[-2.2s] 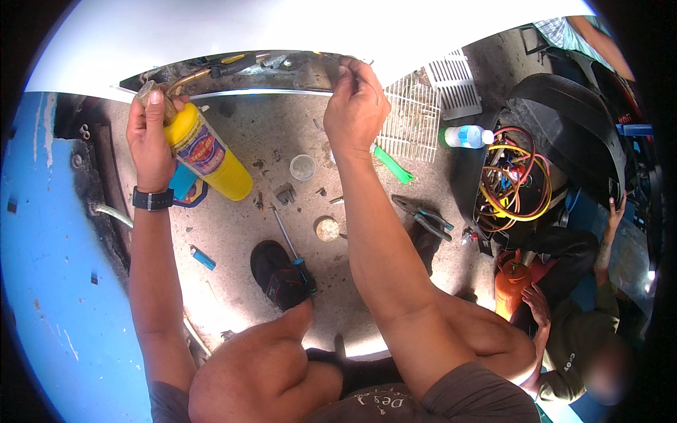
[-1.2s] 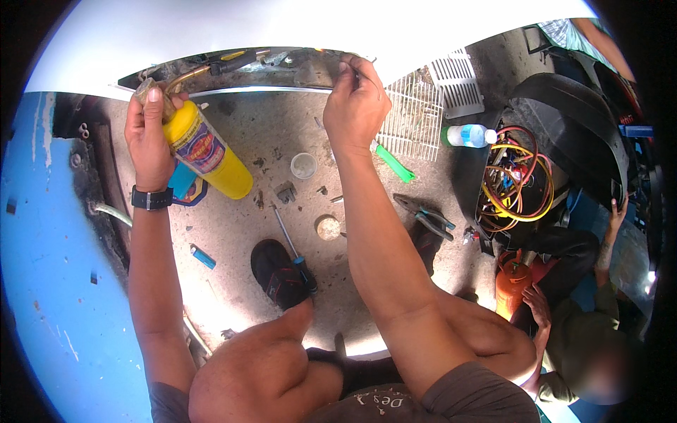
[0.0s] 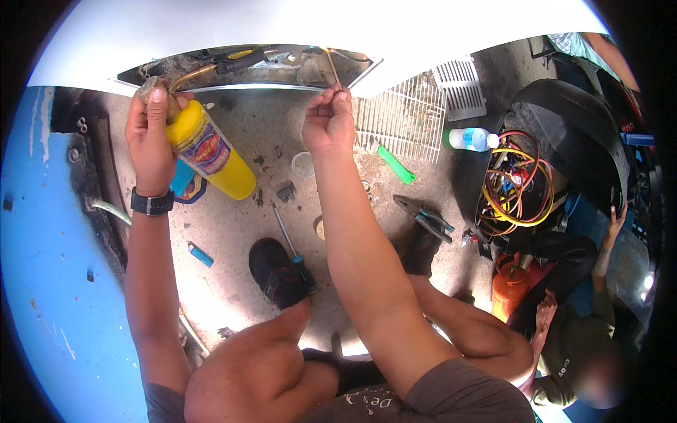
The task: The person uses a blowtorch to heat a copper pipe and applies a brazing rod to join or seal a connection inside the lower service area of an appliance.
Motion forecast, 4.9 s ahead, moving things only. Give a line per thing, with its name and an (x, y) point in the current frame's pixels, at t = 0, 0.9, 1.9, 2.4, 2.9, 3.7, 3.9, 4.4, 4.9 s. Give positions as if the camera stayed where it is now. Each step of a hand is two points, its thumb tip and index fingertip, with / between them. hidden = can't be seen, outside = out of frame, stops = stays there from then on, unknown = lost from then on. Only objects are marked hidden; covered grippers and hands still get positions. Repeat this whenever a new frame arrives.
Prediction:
yellow gas blowtorch: (196, 136) (195, 138) (181, 195) (184, 194) (189, 179) (193, 178) (189, 220) (198, 265) (212, 360)
thin copper brazing rod: (337, 85) (344, 93) (342, 97) (343, 87) (346, 85) (347, 122) (352, 165) (371, 170) (380, 227)
left hand: (157, 95)/(171, 85) (153, 100)/(168, 87) (122, 177)/(132, 151) (129, 175)/(141, 151) (139, 153)/(151, 133) (144, 157)/(150, 133) (124, 222)/(142, 181) (125, 288)/(145, 251) (180, 396)/(170, 341)
right hand: (345, 94)/(344, 89) (345, 94)/(344, 88) (348, 108)/(346, 102) (354, 96)/(351, 92) (358, 93)/(354, 88) (363, 125)/(358, 118) (373, 169)/(368, 161) (369, 170)/(365, 162) (368, 200)/(366, 193)

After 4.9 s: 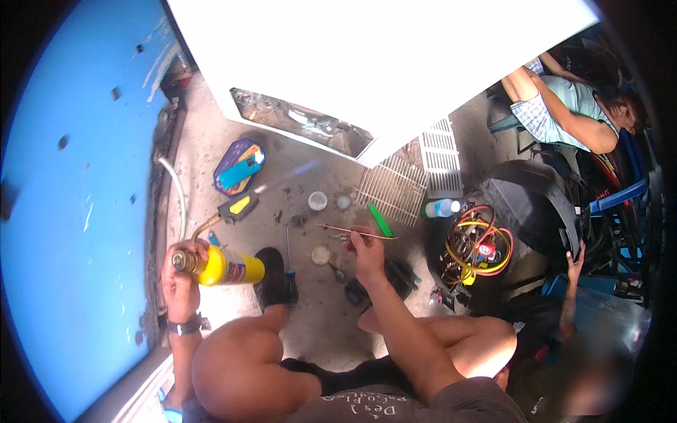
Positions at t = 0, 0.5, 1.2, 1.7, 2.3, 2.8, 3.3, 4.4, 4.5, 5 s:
yellow gas blowtorch: (220, 265) (196, 306) (173, 285) (180, 226) (185, 226) (192, 225) (190, 228) (190, 254) stops
thin copper brazing rod: (358, 233) (369, 269) (326, 277) (284, 242) (246, 231) (246, 221) stops
left hand: (180, 275)/(193, 245) (152, 318)/(151, 285) (128, 286)/(137, 262) (158, 227)/(151, 216) (149, 237)/(155, 217) (161, 238)/(164, 217) (161, 238)/(161, 222) (145, 264)/(153, 242) stops
right hand: (353, 229)/(353, 225) (361, 263)/(359, 258) (333, 280)/(329, 269) (295, 259)/(288, 240) (253, 239)/(246, 222) (277, 225)/(273, 221) (329, 137)/(331, 136) (332, 122)/(334, 120) stops

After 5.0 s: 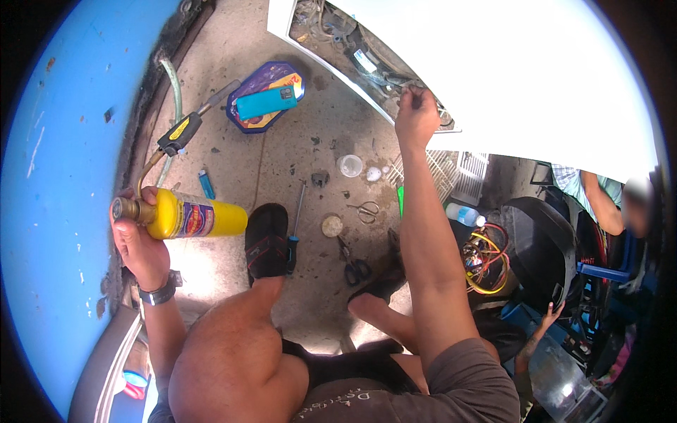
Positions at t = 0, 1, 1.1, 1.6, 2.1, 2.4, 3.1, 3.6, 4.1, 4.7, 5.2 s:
yellow gas blowtorch: (182, 215) (190, 213) (190, 213) (192, 214) (194, 214) (199, 215) (190, 219) (178, 217) (180, 217) (183, 217) (187, 213)

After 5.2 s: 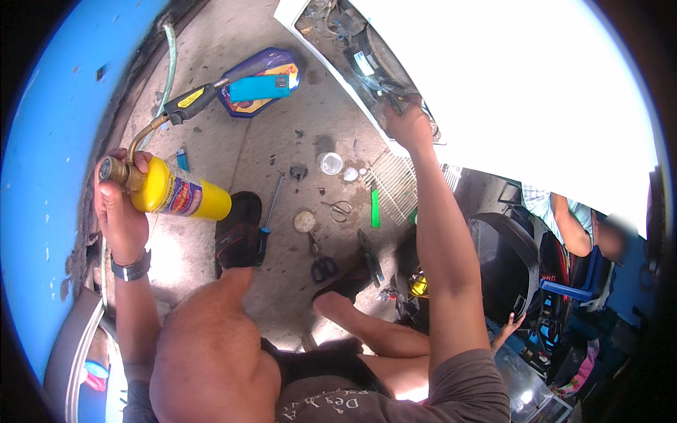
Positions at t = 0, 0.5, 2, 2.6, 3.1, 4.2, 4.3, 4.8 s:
yellow gas blowtorch: (168, 189) (177, 181) (194, 129) (254, 101) (267, 96) stops
thin copper brazing rod: (241, 154) (241, 154) (249, 157) (324, 225) (360, 224) (410, 171) (433, 149) (431, 143)
left hand: (102, 187)/(126, 150) (111, 165)/(139, 135) (156, 60)/(189, 63) (248, 30)/(267, 44) (267, 31)/(284, 39) (275, 32)/(286, 39) (278, 32)/(284, 40) (279, 28)/(290, 35)
right hand: (389, 104)/(408, 99) (395, 98)/(406, 97) (244, 163)/(254, 163) (323, 222)/(320, 213) (359, 230)/(355, 223) (410, 186)/(413, 180) (424, 158)/(428, 153) (417, 149)/(422, 144)

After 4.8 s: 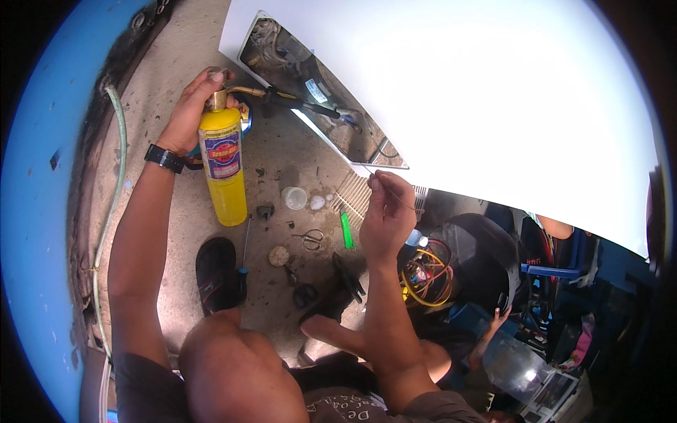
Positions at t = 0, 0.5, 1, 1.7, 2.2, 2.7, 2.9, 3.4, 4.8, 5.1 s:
thin copper brazing rod: (387, 188) (382, 193) (388, 188) (362, 187) (381, 163) (375, 133) stops
right hand: (376, 184)/(381, 179) (375, 193)/(379, 187) (378, 180)/(381, 175) (358, 188)/(361, 183) (382, 167)/(385, 161) (376, 139)/(379, 133) (376, 140)/(378, 133) (376, 142)/(379, 136) (375, 137)/(378, 131) (375, 136)/(377, 132)

